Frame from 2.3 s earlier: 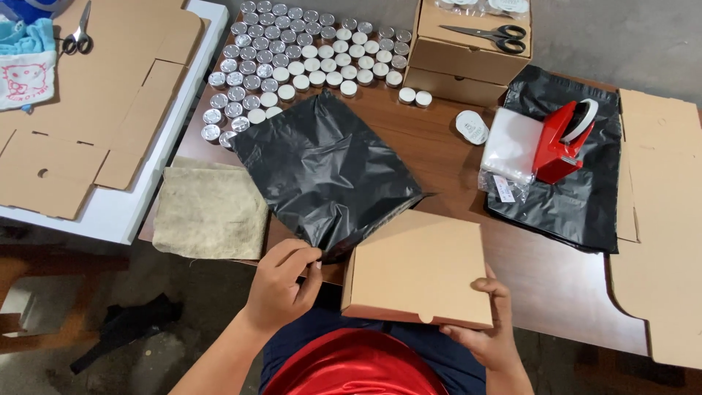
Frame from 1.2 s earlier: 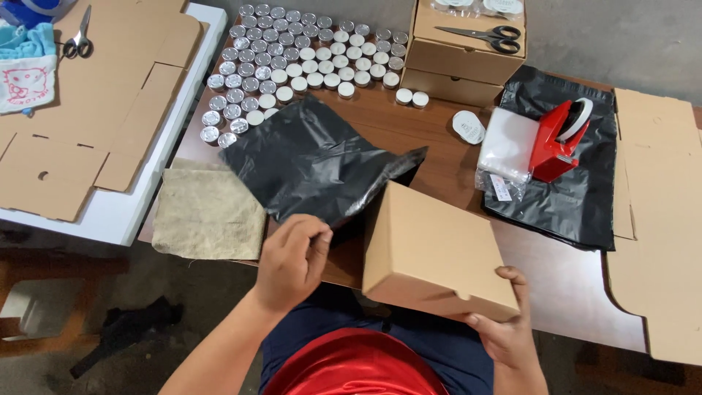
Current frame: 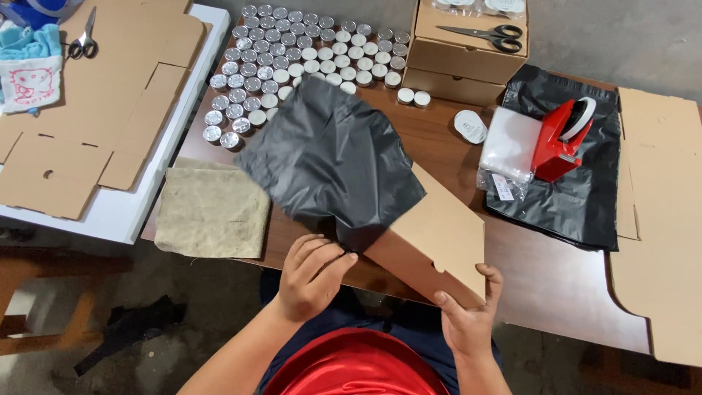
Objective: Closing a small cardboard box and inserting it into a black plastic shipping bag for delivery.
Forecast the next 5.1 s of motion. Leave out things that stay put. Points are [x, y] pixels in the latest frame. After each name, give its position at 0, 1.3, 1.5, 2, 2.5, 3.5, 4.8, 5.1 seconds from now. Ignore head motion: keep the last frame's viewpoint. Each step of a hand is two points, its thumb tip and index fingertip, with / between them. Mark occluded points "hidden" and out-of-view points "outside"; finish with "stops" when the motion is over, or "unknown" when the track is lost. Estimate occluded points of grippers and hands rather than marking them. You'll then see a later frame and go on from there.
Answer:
small brown cardboard box: [428, 236] [428, 252] [427, 255] [426, 257] [427, 255] [436, 262] [425, 258] [382, 272]
black plastic shipping bag: [332, 162] [314, 198] [309, 199] [302, 198] [302, 195] [365, 183] [341, 187] [369, 179]
left hand: [348, 254]/[355, 260] [411, 264]/[383, 227] [421, 228]/[400, 199] [431, 196]/[402, 200] [410, 188]/[401, 186] [388, 292]/[375, 268] [396, 293]/[363, 263] [364, 292]/[333, 246]
right hand: [440, 295]/[477, 270] [398, 300]/[434, 281] [392, 300]/[433, 281] [391, 300]/[432, 282] [395, 301]/[432, 280] [402, 297]/[435, 279] [433, 268]/[433, 196] [421, 287]/[430, 242]

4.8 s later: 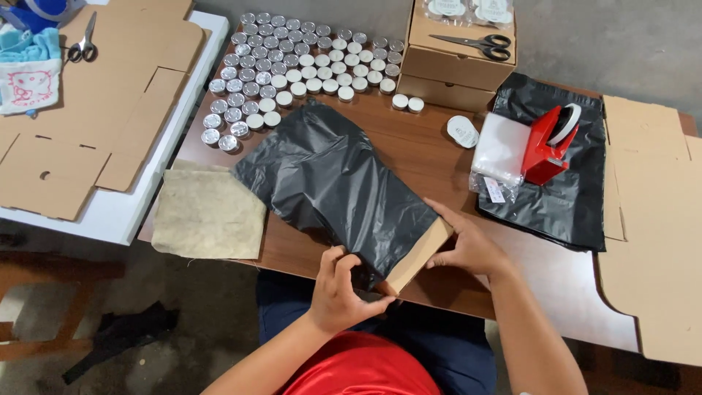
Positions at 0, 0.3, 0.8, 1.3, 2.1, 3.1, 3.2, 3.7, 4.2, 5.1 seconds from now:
small brown cardboard box: [417, 259] [376, 272] [373, 276] [372, 286] [365, 296] [348, 312] [351, 313] [365, 306] [363, 307] [356, 297]
black plastic shipping bag: [336, 189] [363, 181] [362, 180] [359, 189] [352, 193] [355, 207] [361, 211] [380, 210] [391, 216] [387, 209]
left hand: [389, 293]/[357, 263] [357, 292]/[327, 246] [349, 294]/[324, 237] [309, 258]/[293, 229] [330, 262]/[314, 222] [309, 273]/[317, 235] [301, 284]/[319, 239] [356, 313]/[327, 244] [339, 309]/[316, 260] [331, 305]/[320, 275]
right hand: [425, 268]/[425, 199] [413, 288]/[423, 243] [391, 290]/[417, 230] [390, 315]/[425, 229] [414, 290]/[420, 242] [416, 291]/[410, 284] [424, 292]/[419, 285] [430, 302]/[427, 296] [428, 323]/[428, 315] [418, 308]/[420, 306]

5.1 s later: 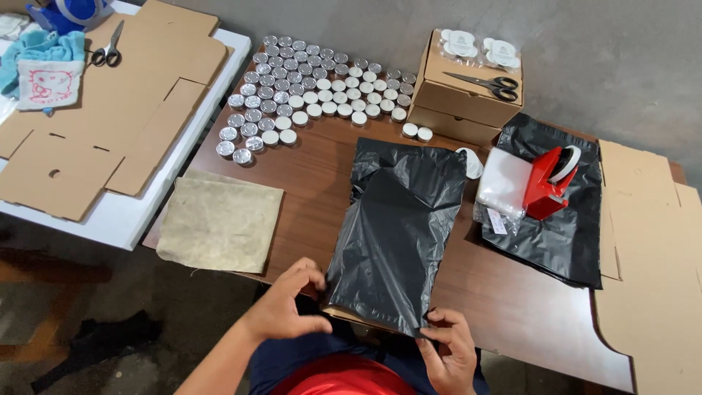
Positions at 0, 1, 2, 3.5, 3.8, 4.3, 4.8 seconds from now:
small brown cardboard box: [360, 318] hidden hidden [395, 212] [401, 203] [402, 196] [400, 193]
black plastic shipping bag: [395, 233] [393, 234] [395, 231] [397, 228] [403, 225] [398, 221] [394, 215]
left hand: [334, 324]/[325, 294] [342, 308]/[343, 312] [330, 283]/[331, 285] [339, 191]/[349, 168] [360, 250]/[351, 143] [363, 219]/[362, 179] [370, 209]/[348, 203]
right hand: [420, 334]/[422, 332] [424, 328]/[427, 331] [436, 308]/[430, 301] [447, 225]/[468, 193] [464, 205]/[476, 172] [467, 202]/[476, 175] [464, 189]/[475, 163]

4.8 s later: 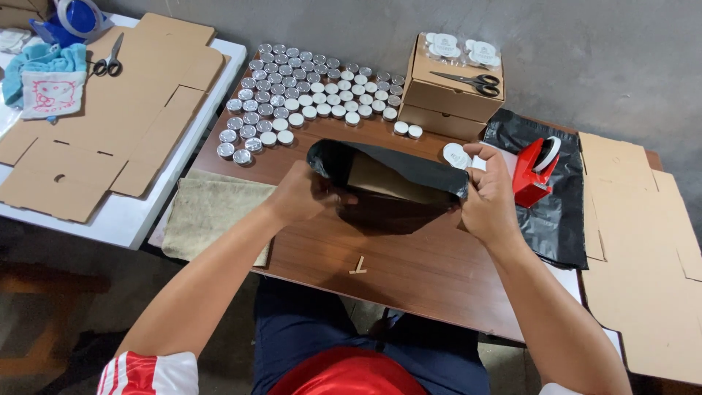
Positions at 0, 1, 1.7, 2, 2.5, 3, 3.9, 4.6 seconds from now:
black plastic shipping bag: [391, 202] [408, 149] [400, 151] [400, 162] [404, 154] [394, 163] [390, 164] [384, 193]
left hand: [368, 197]/[347, 192] [352, 151]/[348, 156] [347, 147]/[339, 153] [340, 157]/[337, 150] [360, 188]/[341, 157] [355, 167]/[354, 136] [345, 155]/[345, 146] [304, 178]/[327, 190]
right hand: [454, 175]/[462, 151] [491, 126]/[493, 92] [490, 124]/[491, 89] [480, 133]/[483, 106] [443, 179]/[467, 136] [438, 162]/[448, 118] [439, 154]/[442, 154] [457, 183]/[445, 198]

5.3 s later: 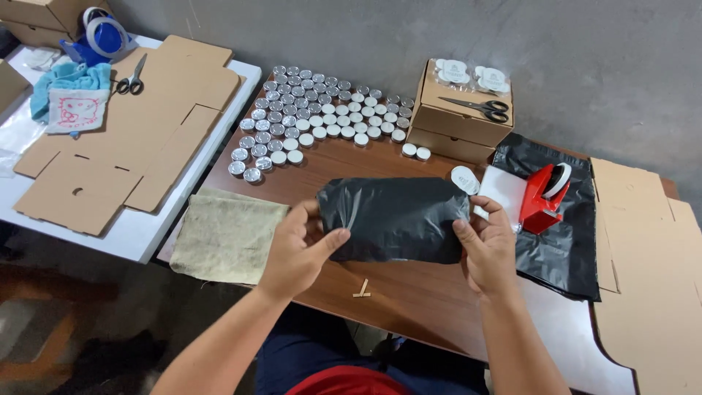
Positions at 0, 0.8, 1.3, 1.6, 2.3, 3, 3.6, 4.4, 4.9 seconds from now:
strip of clear tape: hidden hidden hidden hidden hidden hidden [559, 205] [547, 218] [544, 227]
left hand: [351, 228]/[339, 217] [337, 231]/[331, 234] [336, 235]/[330, 245] [368, 253]/[347, 228] [382, 240]/[400, 177] stops
right hand: [456, 219]/[471, 200] [455, 222]/[455, 220] [440, 232]/[449, 222] [435, 232]/[444, 225] [511, 231]/[514, 224] [549, 203]/[552, 210] [563, 198]/[553, 210] [552, 220]/[552, 229] [550, 228]/[549, 235]

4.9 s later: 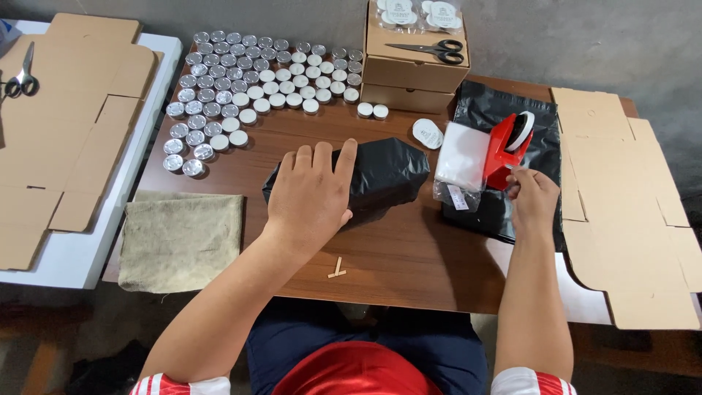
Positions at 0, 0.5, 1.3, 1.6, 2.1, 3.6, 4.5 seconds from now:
black plastic shipping bag: [355, 181] [354, 180] [355, 180] [356, 178] [354, 177] [344, 198] [352, 207]
strip of clear tape: [510, 168] [506, 175] [357, 215] [359, 211] [353, 213] hidden hidden
left hand: [344, 212]/[346, 144] [344, 213]/[347, 144] [341, 211]/[346, 143] [342, 209]/[347, 142] [341, 212]/[347, 140] [292, 205]/[302, 195] [348, 280]/[325, 235]
right hand: [515, 167]/[516, 176] [504, 177]/[502, 183] [364, 219]/[359, 224] [360, 210]/[357, 219] [354, 210]/[363, 224] [391, 213]/[381, 200] [406, 223]/[400, 202]

